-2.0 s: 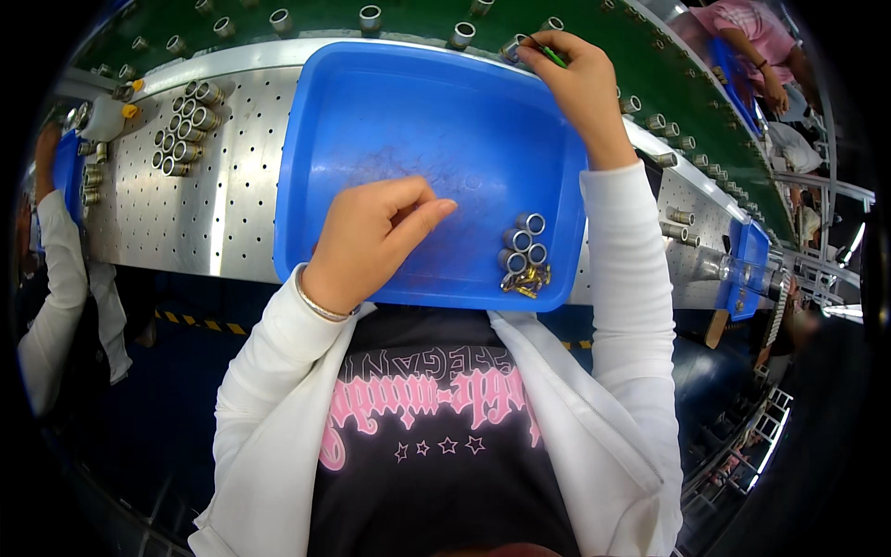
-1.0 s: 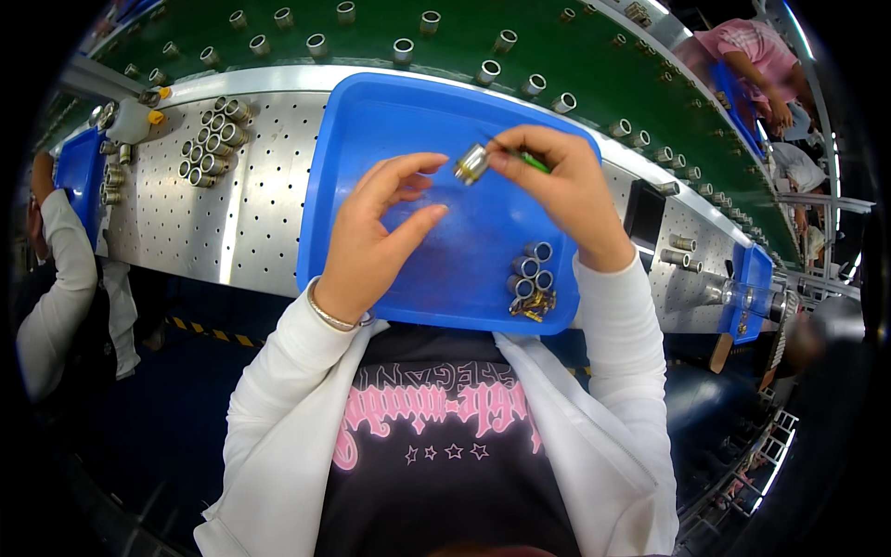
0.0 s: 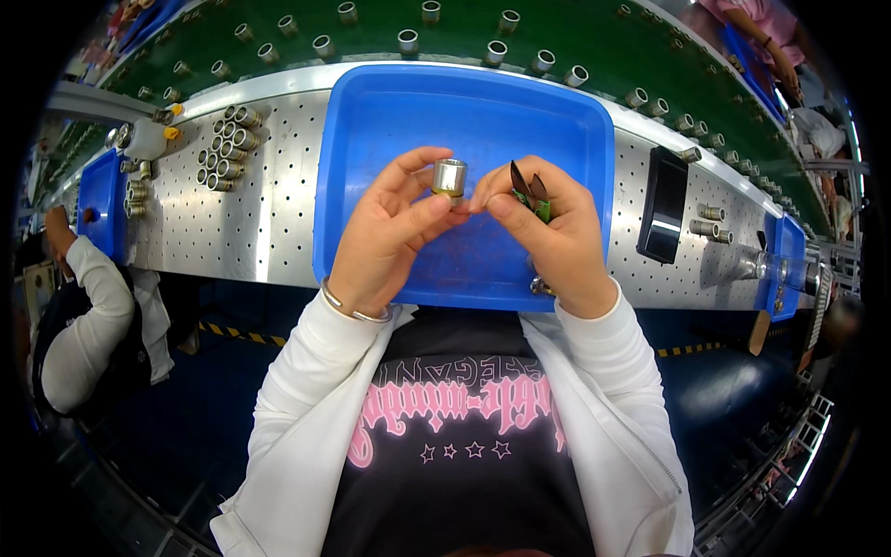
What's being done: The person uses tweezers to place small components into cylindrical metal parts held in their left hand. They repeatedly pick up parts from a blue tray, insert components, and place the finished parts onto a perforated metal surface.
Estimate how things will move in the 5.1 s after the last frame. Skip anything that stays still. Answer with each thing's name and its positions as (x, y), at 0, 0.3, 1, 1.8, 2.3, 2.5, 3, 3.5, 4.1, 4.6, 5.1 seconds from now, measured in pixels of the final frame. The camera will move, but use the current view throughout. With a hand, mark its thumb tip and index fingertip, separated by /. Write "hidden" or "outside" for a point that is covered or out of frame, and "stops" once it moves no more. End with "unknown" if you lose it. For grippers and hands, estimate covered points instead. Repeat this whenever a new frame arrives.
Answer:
green-handled black snips: (532, 195) (522, 219) (534, 188) (531, 204) (534, 169) (515, 188) (514, 193) (510, 191) (528, 187) (529, 188) (545, 189)
metal cylinder with yellow band: (448, 178) (445, 170) (482, 206) (465, 183) (457, 173) (447, 164) (449, 170) (452, 166) (460, 171) (459, 175) (469, 190)
left hand: (443, 190)/(445, 150) (440, 187)/(442, 147) (465, 228)/(471, 159) (461, 204)/(462, 154) (452, 192)/(455, 149) (443, 182)/(442, 140) (454, 191)/(443, 141) (447, 185)/(445, 140) (449, 180)/(453, 144) (463, 197)/(462, 151) (463, 205)/(478, 163)
right hand: (488, 205)/(487, 196) (485, 221)/(489, 212) (512, 202)/(511, 188) (516, 210)/(506, 189) (494, 184)/(506, 149) (487, 194)/(494, 169) (490, 197)/(495, 181) (474, 205)/(486, 183) (503, 191)/(500, 167) (504, 193)/(507, 170) (528, 195)/(526, 169)

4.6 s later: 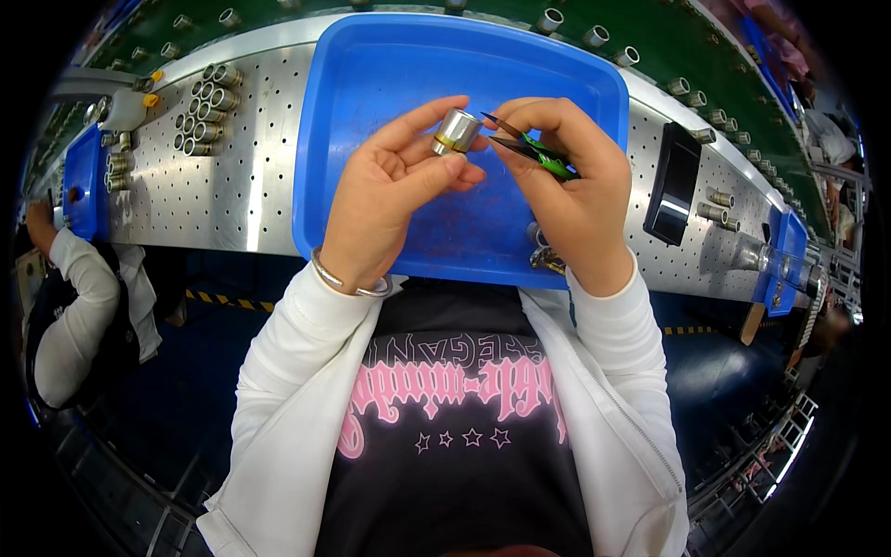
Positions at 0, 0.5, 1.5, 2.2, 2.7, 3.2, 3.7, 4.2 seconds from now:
green-handled black snips: (537, 152) (555, 154) (524, 159) (586, 38) (608, 4) outside (546, 126) (547, 161)
metal cylinder with yellow band: (457, 132) (468, 151) (454, 134) (545, 27) (548, 10) stops
metal cylinder with yellow band: outside outside outside outside outside outside (453, 146) (441, 140)
left hand: (459, 158)/(461, 106) (459, 167)/(479, 121) (459, 152)/(456, 96) (471, 184)/(476, 125) (437, 158)/(452, 123) (435, 160)/(443, 130) (455, 178)/(454, 112) (432, 157)/(443, 107)
right hand: (508, 156)/(512, 130) (535, 159)/(535, 130) (498, 165)/(503, 144) (553, 34)/(555, 24) (595, 1)/outside outside (509, 134)/(502, 112) (498, 170)/(500, 160)

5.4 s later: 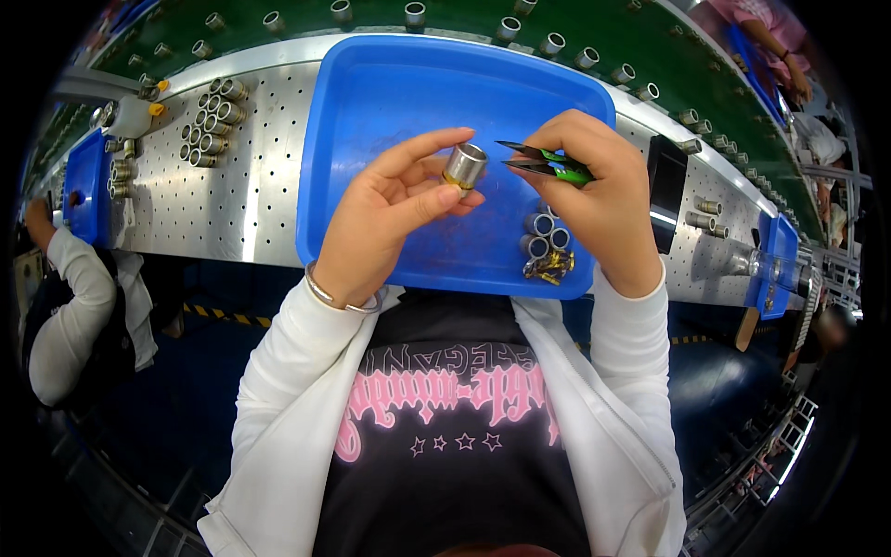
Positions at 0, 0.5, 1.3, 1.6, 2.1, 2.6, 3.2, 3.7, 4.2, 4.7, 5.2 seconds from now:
green-handled black snips: (553, 164) (537, 175) (505, 162) (502, 162) (503, 164) (496, 166) (517, 159) (513, 171) (532, 161) (508, 168) (505, 169)
metal cylinder with yellow band: (464, 166) (455, 156) (427, 138) (428, 140) (429, 143) (421, 143) (422, 145) (432, 152) (437, 159) (412, 139) (422, 145)
left hand: (459, 192)/(459, 130) (447, 176)/(456, 124) (430, 155)/(429, 111) unknown
right hand: (534, 171)/(533, 152) (526, 181)/(525, 160) (478, 171)/(488, 141) (476, 170)/(487, 153) (477, 167)/(485, 153) (478, 173)/(472, 148) (485, 163)/(481, 139) (493, 167)/(487, 148) (510, 169)/(509, 144) (478, 179)/(487, 152) (480, 175)/(483, 157)

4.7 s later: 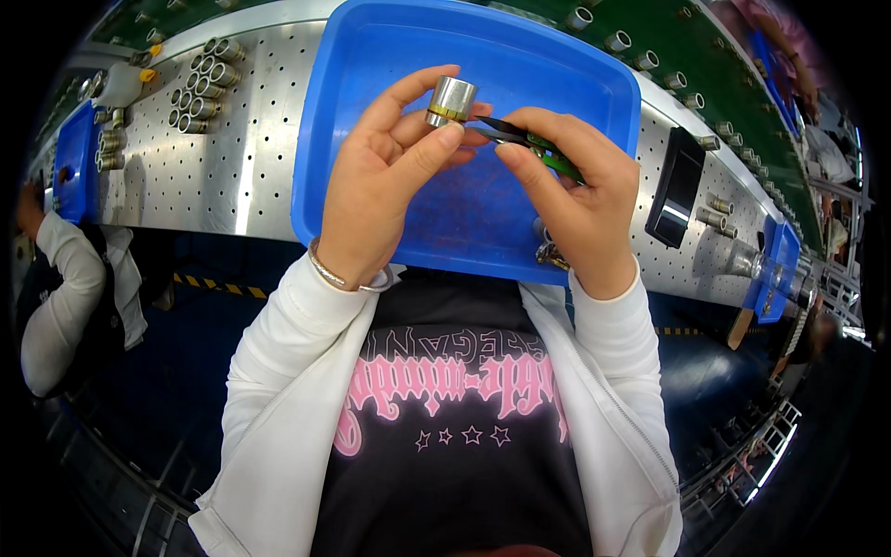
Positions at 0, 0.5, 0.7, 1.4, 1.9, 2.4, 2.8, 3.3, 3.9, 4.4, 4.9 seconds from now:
green-handled black snips: (536, 146) (533, 147) (534, 147) (583, 7) (623, 7) (555, 76) (514, 146) (579, 139) (581, 164) (555, 135) (579, 135)
metal cylinder with yellow band: (451, 102) (464, 110) (469, 113) outside (582, 2) stops
metal cylinder with yellow band: hidden hidden hidden hidden (601, 3) (492, 84) (472, 137) (468, 116) (466, 112) (500, 160) (477, 124)
right hand: (501, 155)/(514, 126) (505, 151)/(509, 131) (505, 152)/(511, 135) (568, 4)/outside (613, 5)/(617, 1) (519, 83)/(510, 76) (506, 151)/(489, 116) (525, 143)/(522, 138) (532, 172)/(535, 161) (530, 149)/(532, 128) (545, 142)/(561, 128)

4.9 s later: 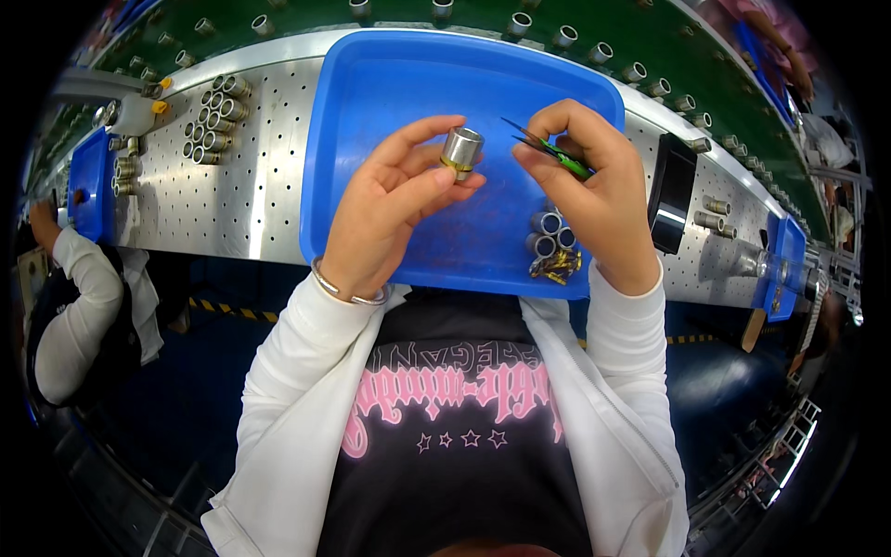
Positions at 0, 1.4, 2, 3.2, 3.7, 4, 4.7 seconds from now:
green-handled black snips: (554, 152) (519, 167) (520, 160) (527, 165) (551, 159) (521, 168) (512, 166)
metal cylinder with yellow band: (461, 150) (444, 143) (438, 146) (439, 150) (444, 166) (421, 139) (432, 146)
left hand: (452, 168)/(455, 121) (451, 163)/(443, 112) (444, 162)/(443, 114) (452, 174)/(457, 121) (454, 179)/(469, 129) (441, 153)/(436, 103) (452, 166)/(442, 107)
right hand: (523, 162)/(537, 148) (495, 174)/(501, 154) (486, 168)/(497, 147) (504, 157)/(504, 142) (517, 160)/(523, 129) (487, 178)/(502, 144) (485, 171)/(493, 153)

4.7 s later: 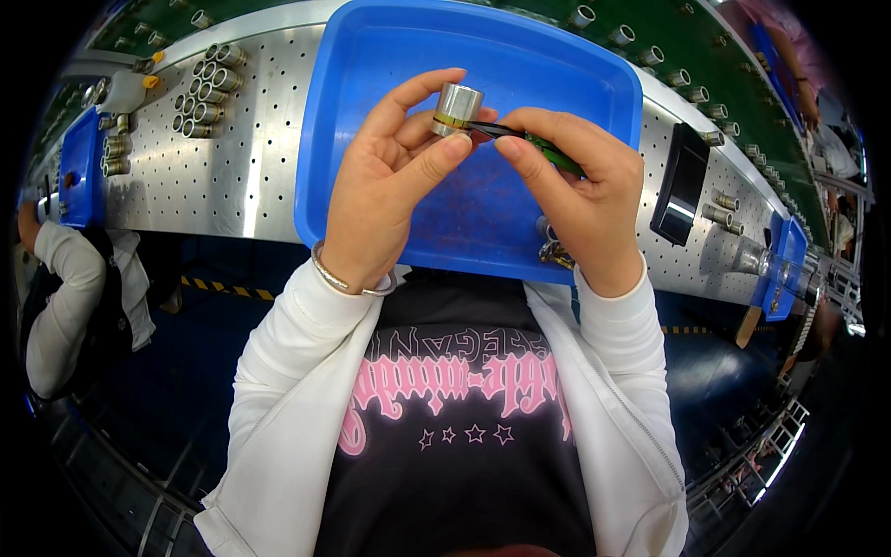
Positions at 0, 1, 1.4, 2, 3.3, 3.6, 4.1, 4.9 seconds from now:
green-handled black snips: (532, 143) (605, 12) outside (555, 97) (572, 139) (578, 149) (568, 115) (571, 137)
metal cylinder with yellow band: (457, 110) (581, 0) (602, 18) stops
metal cylinder with yellow band: hidden hidden outside (486, 103) (455, 113) (477, 131) (479, 136) (469, 122)
left hand: (467, 138)/(456, 75) (491, 197)/(499, 157) (455, 165)/(471, 126) (471, 152)/(472, 88) (450, 126)/(457, 83) (470, 157)/(466, 92) (470, 158)/(469, 98) (462, 147)/(466, 87)
right hand: (502, 146)/(511, 127) (582, 10)/(584, 4) outside (519, 102)/(509, 94) (519, 151)/(520, 144) (532, 155)/(535, 131) (545, 126)/(543, 103) (554, 143)/(544, 113)

